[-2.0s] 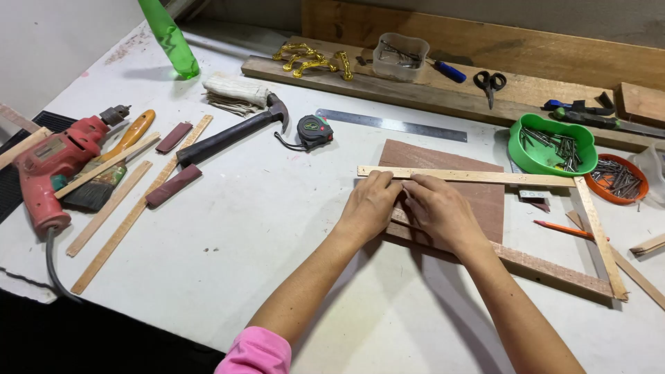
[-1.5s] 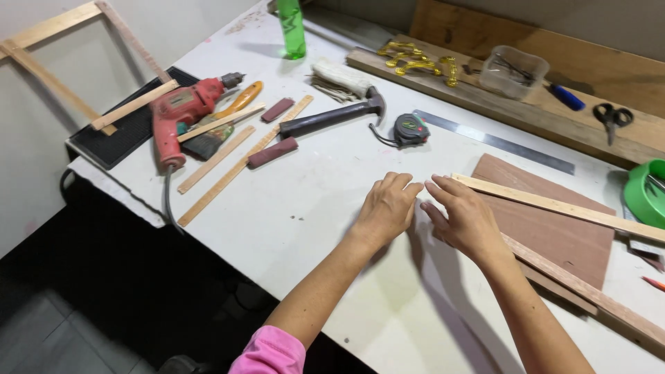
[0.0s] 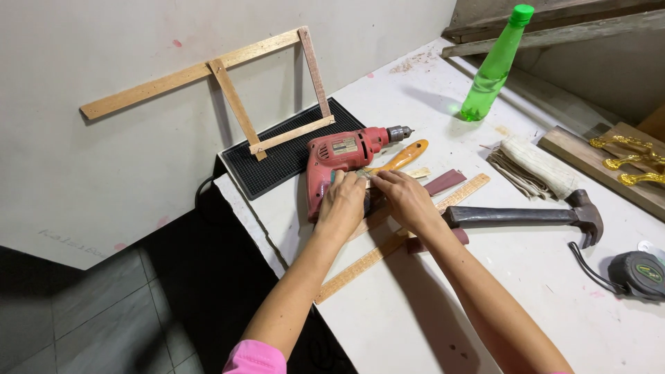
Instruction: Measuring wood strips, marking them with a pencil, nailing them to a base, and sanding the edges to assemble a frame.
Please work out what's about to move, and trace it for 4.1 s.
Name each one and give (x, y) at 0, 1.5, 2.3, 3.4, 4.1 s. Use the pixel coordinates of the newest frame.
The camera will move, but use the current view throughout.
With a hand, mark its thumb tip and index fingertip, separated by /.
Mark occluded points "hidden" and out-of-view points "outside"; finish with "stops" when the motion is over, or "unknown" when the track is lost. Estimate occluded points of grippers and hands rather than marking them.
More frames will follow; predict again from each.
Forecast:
short light wood strip: (387, 179) (635, 329) outside outside outside
left hand: (354, 192)/(361, 186) (546, 315)/(548, 309) outside outside outside
right hand: (390, 193)/(375, 175) (591, 323)/(570, 311) outside outside outside

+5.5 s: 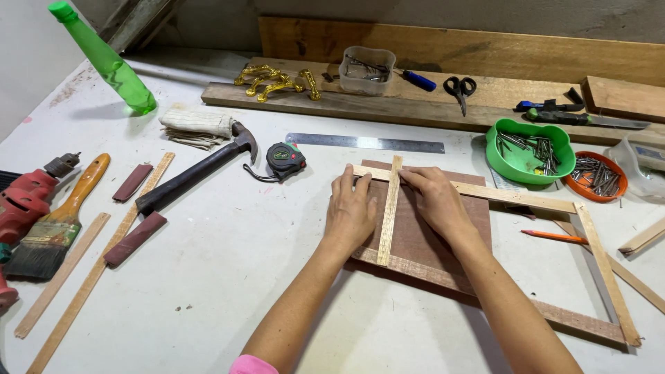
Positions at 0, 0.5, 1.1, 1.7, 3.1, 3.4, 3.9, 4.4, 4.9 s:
short light wood strip: (390, 211) (388, 216) (372, 224) (356, 221) (357, 219) (348, 225) stops
three-sided wooden frame: (486, 241) (489, 244) (487, 244) (485, 244) (477, 239) (470, 244) stops
left hand: (372, 201)/(365, 176) (396, 215)/(393, 187) (376, 225)/(374, 195) (360, 221)/(358, 192) (378, 216)/(378, 190) (423, 232)/(425, 209) (443, 225)/(445, 212) (373, 147)/(377, 142) (362, 149)/(360, 137)
right hand: (410, 186)/(400, 171) (417, 188)/(404, 171) (413, 193)/(398, 174) (414, 187)/(400, 175) (409, 209)/(407, 190) (438, 235)/(437, 212) (457, 234)/(456, 211) (398, 155)/(396, 143) (379, 150)/(375, 139)

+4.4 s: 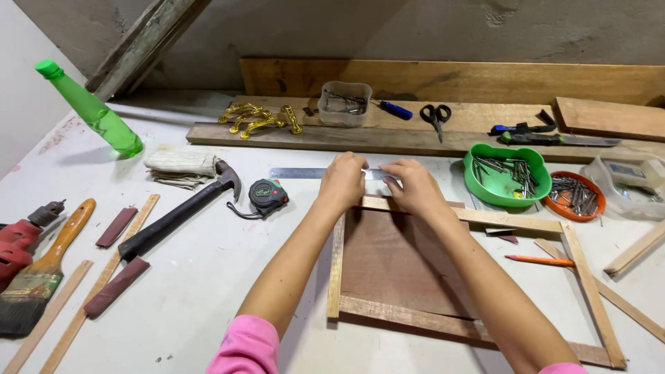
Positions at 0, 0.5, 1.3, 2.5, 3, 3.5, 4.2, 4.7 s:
steel ruler: (348, 173) (346, 170) (344, 171) (365, 220) (358, 272) (361, 283) (365, 279) (360, 272)
orange pencil: (540, 261) (540, 261) (540, 261) (540, 261) (540, 261) (540, 261) (540, 261) (501, 248)
left hand: (360, 173)/(364, 168) (351, 174)/(349, 162) (349, 177)/(351, 160) (344, 224)/(351, 213) (349, 241)/(351, 227) (355, 248)/(352, 236) (392, 239)/(392, 231) (510, 270)/(516, 265)
right hand: (385, 180)/(382, 169) (367, 174)/(363, 164) (368, 177)/(364, 161) (371, 216)/(363, 210) (363, 232)/(360, 199) (363, 246)/(360, 218) (400, 252)/(397, 225) (529, 277)/(528, 257)

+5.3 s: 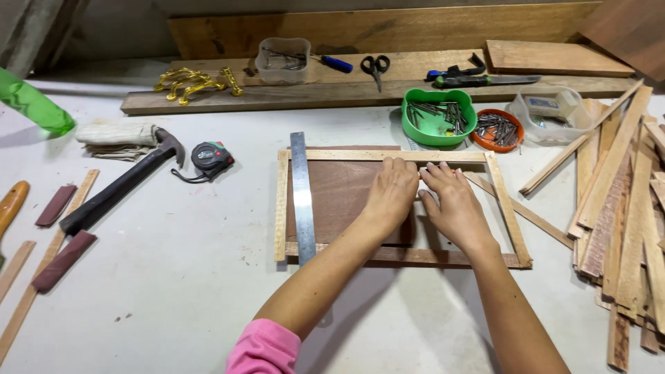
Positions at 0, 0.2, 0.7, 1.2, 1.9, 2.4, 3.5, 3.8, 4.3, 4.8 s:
steel ruler: (304, 218) (304, 218) (304, 218) (293, 219) (281, 219) (280, 220) (279, 221) (278, 224) (278, 231) (278, 231)
orange pencil: (384, 171) (367, 167) (283, 147) (262, 166) (262, 162) stops
left hand: (405, 181)/(406, 173) (349, 182)/(356, 169) (262, 164)/(260, 159) (269, 174)/(259, 159) (268, 169)/(263, 155) (267, 171)/(264, 157) (268, 171)/(264, 156) (268, 171)/(265, 157) (267, 172)/(264, 157) (266, 170)/(259, 156)
right hand: (423, 193)/(423, 171) (380, 184)/(381, 147) (295, 187)/(292, 126) (290, 212)/(286, 158) (274, 215)/(279, 159) (278, 214)/(278, 162) (277, 224)/(276, 162) (279, 229)/(276, 166) (279, 238)/(276, 174) (278, 234)/(285, 167)

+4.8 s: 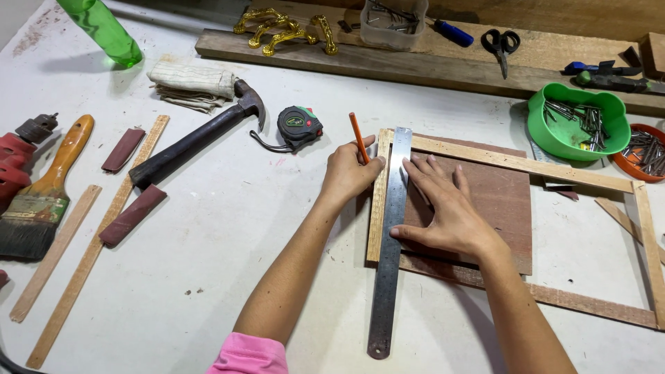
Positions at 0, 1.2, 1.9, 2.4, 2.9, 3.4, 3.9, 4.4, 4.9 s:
short light wood strip: (379, 195) (387, 208) (383, 214) (372, 224) (372, 214) (372, 214) (367, 207) (365, 201) (376, 188)
steel ruler: (392, 238) (397, 240) (429, 225) (454, 209) (441, 207) (414, 223) (400, 232) (399, 236) (395, 237)
orange pencil: (359, 140) (384, 228) (384, 225) (426, 235) (417, 206) (392, 218) (366, 179) (364, 165) (363, 151)
left hand: (381, 161)/(369, 140) (395, 240)/(395, 230) (398, 226)/(407, 214) (403, 205)/(408, 177) (417, 220)/(400, 230) (404, 242)/(397, 253) (368, 200)/(356, 200) (369, 198)/(354, 196) (380, 189)/(362, 184)
right hand: (391, 241)/(407, 164) (406, 258)/(419, 235) (445, 241)/(452, 209) (485, 208)/(469, 199) (465, 184)/(457, 177) (429, 178)/(446, 138) (405, 188)/(413, 147) (398, 197)/(409, 151) (396, 202)/(404, 155)

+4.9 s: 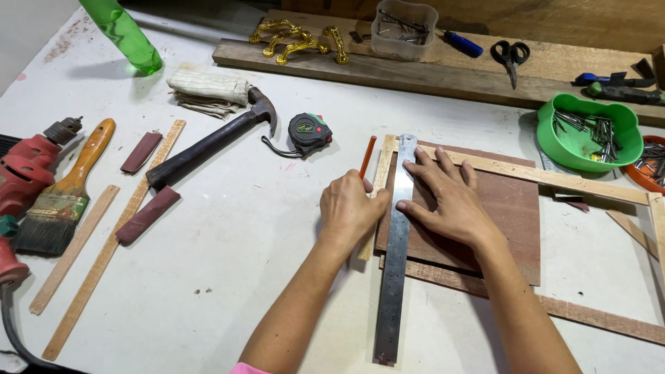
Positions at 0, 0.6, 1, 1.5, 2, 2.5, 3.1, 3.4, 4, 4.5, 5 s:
short light wood strip: (378, 196) (385, 195) (384, 194) (383, 195) (383, 196) (384, 195) (383, 193) (383, 193) (388, 191) (382, 190) (397, 187)
orange pencil: (367, 160) (371, 159) (373, 158) (370, 158) (369, 159) (363, 166) (341, 236) (343, 242) (347, 253) (348, 251) (353, 248)
left hand: (383, 198)/(365, 193) (386, 190)/(374, 196) (386, 188)/(376, 190) (385, 187)/(377, 189) (385, 188)/(376, 190) (378, 184)/(373, 176) (370, 246)/(366, 239) (369, 255)/(366, 247) (374, 262)/(369, 259) (373, 261)/(369, 256) (378, 260)/(374, 253)
right hand: (398, 210)/(408, 164) (396, 214)/(406, 162) (394, 217)/(406, 166) (397, 234)/(406, 165) (395, 231)/(403, 163) (399, 243)/(404, 162) (392, 251)/(406, 160) (392, 253)/(405, 161) (397, 248)/(405, 160) (401, 252)/(412, 158) (397, 264)/(407, 165)

